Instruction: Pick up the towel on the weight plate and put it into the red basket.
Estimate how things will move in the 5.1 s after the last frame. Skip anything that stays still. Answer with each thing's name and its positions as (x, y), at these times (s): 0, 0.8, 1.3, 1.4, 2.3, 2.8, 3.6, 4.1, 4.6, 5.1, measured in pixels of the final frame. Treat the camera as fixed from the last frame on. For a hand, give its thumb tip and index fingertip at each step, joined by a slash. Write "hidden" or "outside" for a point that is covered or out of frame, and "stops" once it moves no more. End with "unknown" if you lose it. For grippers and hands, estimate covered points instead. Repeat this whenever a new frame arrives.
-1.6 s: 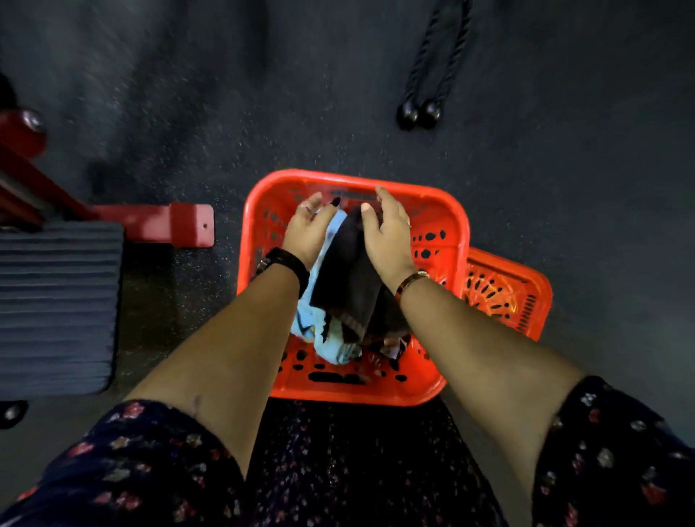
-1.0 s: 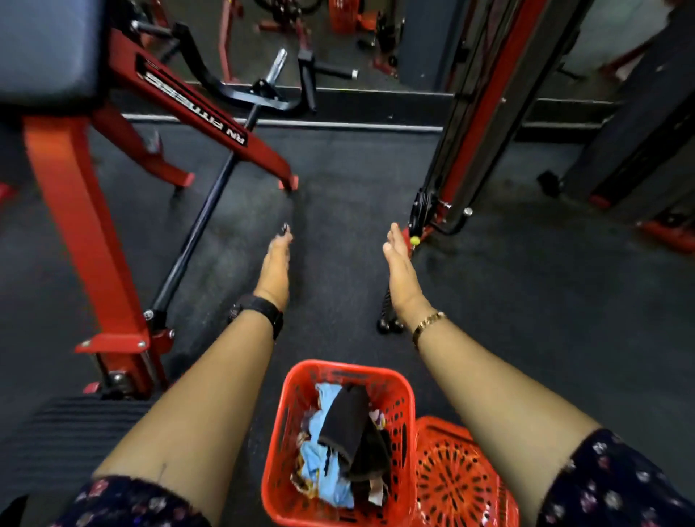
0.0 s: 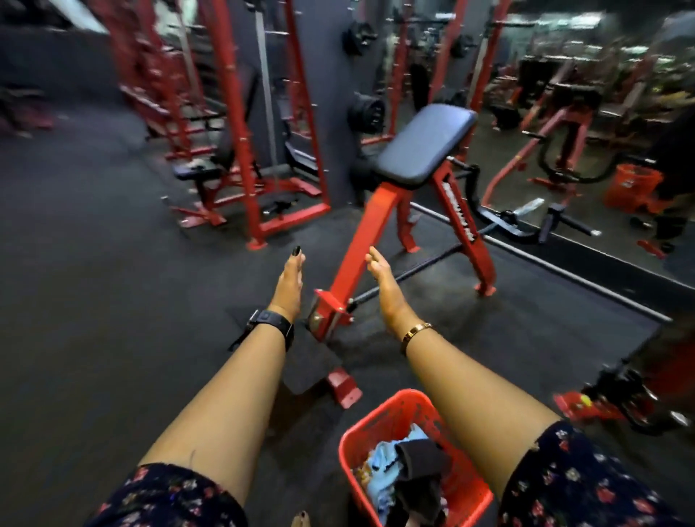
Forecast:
left hand: (294, 252)/(298, 248) outside outside outside unknown
right hand: (368, 265)/(367, 251) outside outside outside outside outside unknown

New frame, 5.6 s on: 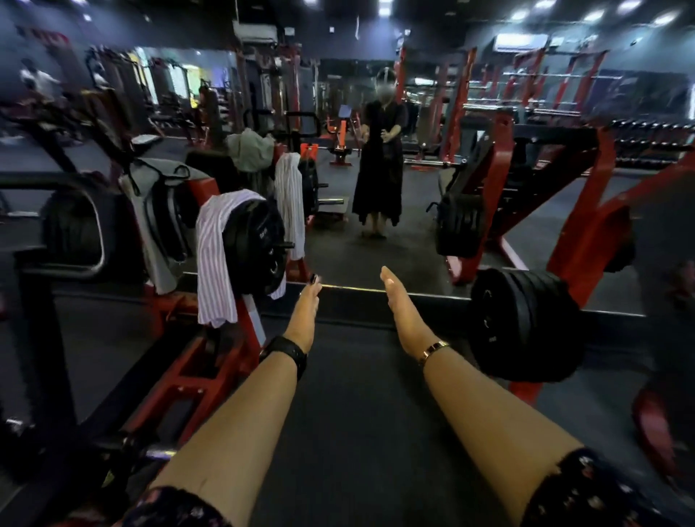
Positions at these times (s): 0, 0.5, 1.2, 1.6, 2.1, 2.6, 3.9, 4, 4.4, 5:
purple and white striped towel: (214, 252) (214, 252) (214, 252) (220, 220) (220, 219) (205, 192) (187, 209) (185, 209) (173, 222) (173, 226)
gray towel with black trim: (147, 206) (147, 206) (147, 206) (147, 206) (147, 206) (147, 206) (147, 206) (147, 206) (171, 184) (172, 195)
left hand: (311, 286)/(317, 280) (266, 218)/(267, 218) (234, 193)/(220, 194) (227, 204)/(218, 203) (225, 198)/(221, 198) (213, 171)/(217, 164) (172, 154)/(151, 155) (168, 152)/(148, 152) (156, 158)/(136, 163) (149, 159)/(127, 163)
right hand: (391, 282)/(386, 271) (310, 208)/(305, 208) (237, 196)/(233, 185) (229, 208)/(217, 197) (230, 196)/(229, 198) (221, 163)/(222, 165) (171, 148)/(162, 156) (172, 148)/(165, 153) (164, 178)/(157, 161) (157, 168)/(158, 168)

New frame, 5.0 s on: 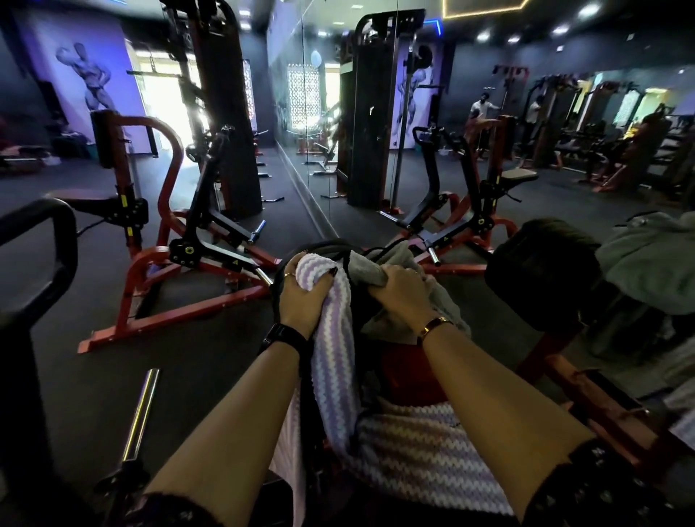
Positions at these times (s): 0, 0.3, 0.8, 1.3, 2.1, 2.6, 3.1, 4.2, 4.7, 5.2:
purple and white striped towel: (338, 386) (315, 396) (200, 506) outside hidden hidden hidden hidden hidden hidden
gray towel with black trim: (410, 304) (392, 324) (302, 407) outside hidden hidden hidden hidden hidden hidden
left hand: (332, 274)/(315, 261) (294, 283)/(296, 274) (181, 353)/(209, 337) (12, 505)/(60, 453) unknown
right hand: (365, 282)/(376, 277) (316, 287)/(326, 273) (168, 377)/(217, 294) outside/(78, 412) unknown

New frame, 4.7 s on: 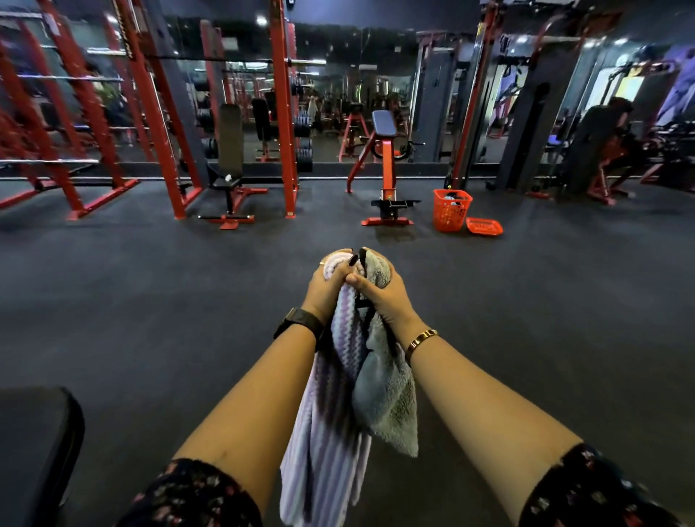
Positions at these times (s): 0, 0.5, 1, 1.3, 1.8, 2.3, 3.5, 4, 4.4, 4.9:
purple and white striped towel: (329, 397) (351, 225) (359, 194) (363, 172) (387, 160) (415, 148) (469, 138) (475, 138) (478, 131) (483, 125)
gray towel with black trim: (384, 367) (379, 218) (378, 186) (380, 170) (402, 161) (426, 147) (479, 138) (484, 135) (486, 132) (488, 125)
left hand: (354, 259)/(358, 254) (369, 182)/(373, 184) (373, 163)/(376, 168) (380, 152)/(384, 155) (405, 139)/(408, 142) (427, 133)/(429, 138) (477, 126)/(478, 131) (483, 126)/(482, 133) (483, 121)/(483, 123) (481, 115)/(479, 121)
right hand: (346, 276)/(360, 251) (362, 191)/(372, 181) (369, 171)/(376, 163) (379, 160)/(385, 153) (403, 147)/(409, 144) (425, 139)/(429, 137) (476, 131)/(479, 131) (481, 128)/(484, 130) (481, 126)/(483, 126) (479, 120)/(480, 120)

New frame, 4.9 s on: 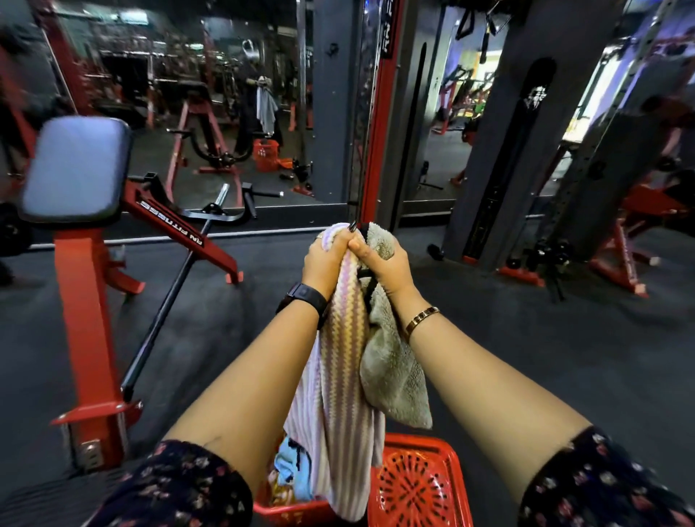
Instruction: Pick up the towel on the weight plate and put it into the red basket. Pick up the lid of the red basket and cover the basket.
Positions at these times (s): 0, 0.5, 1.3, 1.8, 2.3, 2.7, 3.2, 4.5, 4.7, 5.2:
purple and white striped towel: (339, 380) (311, 308) (306, 333) (305, 401) (303, 440) (302, 447) (306, 429) stops
gray towel with black trim: (391, 346) (350, 282) (330, 322) (324, 383) (323, 424) (323, 438) (341, 406) stops
left hand: (353, 231)/(352, 240) (332, 213)/(333, 223) (311, 280)/(314, 290) (310, 353)/(311, 361) (309, 388)/(306, 396) (308, 401)/(304, 406) (306, 383)/(308, 385) (429, 231)/(421, 238) (463, 242)/(446, 247) (466, 275)/(452, 277)
right hand: (351, 246)/(361, 234) (328, 225)/(340, 215) (312, 286)/(323, 290) (312, 354)/(321, 358) (313, 396)/(321, 395) (313, 409)/(321, 409) (326, 378)/(330, 378) (484, 253)/(479, 249) (511, 263)/(503, 258) (520, 281)/(509, 277)

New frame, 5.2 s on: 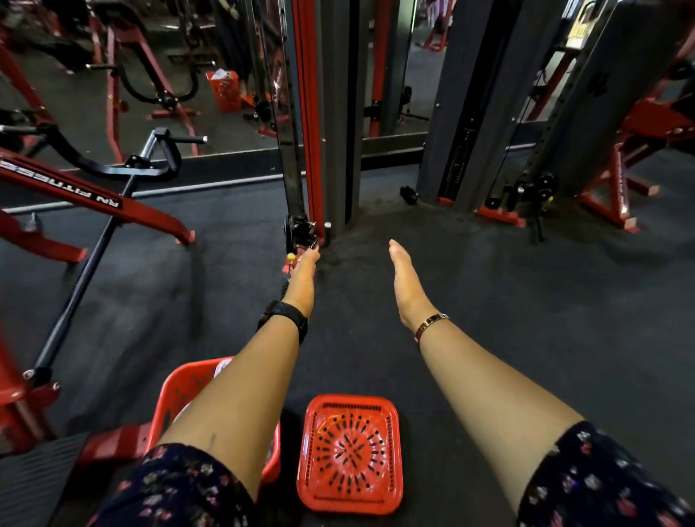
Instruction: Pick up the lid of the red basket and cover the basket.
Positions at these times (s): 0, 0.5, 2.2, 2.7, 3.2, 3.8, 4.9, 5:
red perforated basket lid: (350, 453) (350, 453) (351, 440) (362, 395) (375, 328) (265, 299) (199, 339) (204, 352)
left hand: (320, 245)/(320, 245) (325, 273)/(326, 272) unknown
right hand: (394, 248)/(392, 240) (392, 280)/(393, 275) (387, 430)/(401, 434) (409, 389)/(405, 394) (450, 321)/(428, 323) (353, 284)/(334, 289) (264, 331)/(260, 332) (261, 341)/(262, 346)

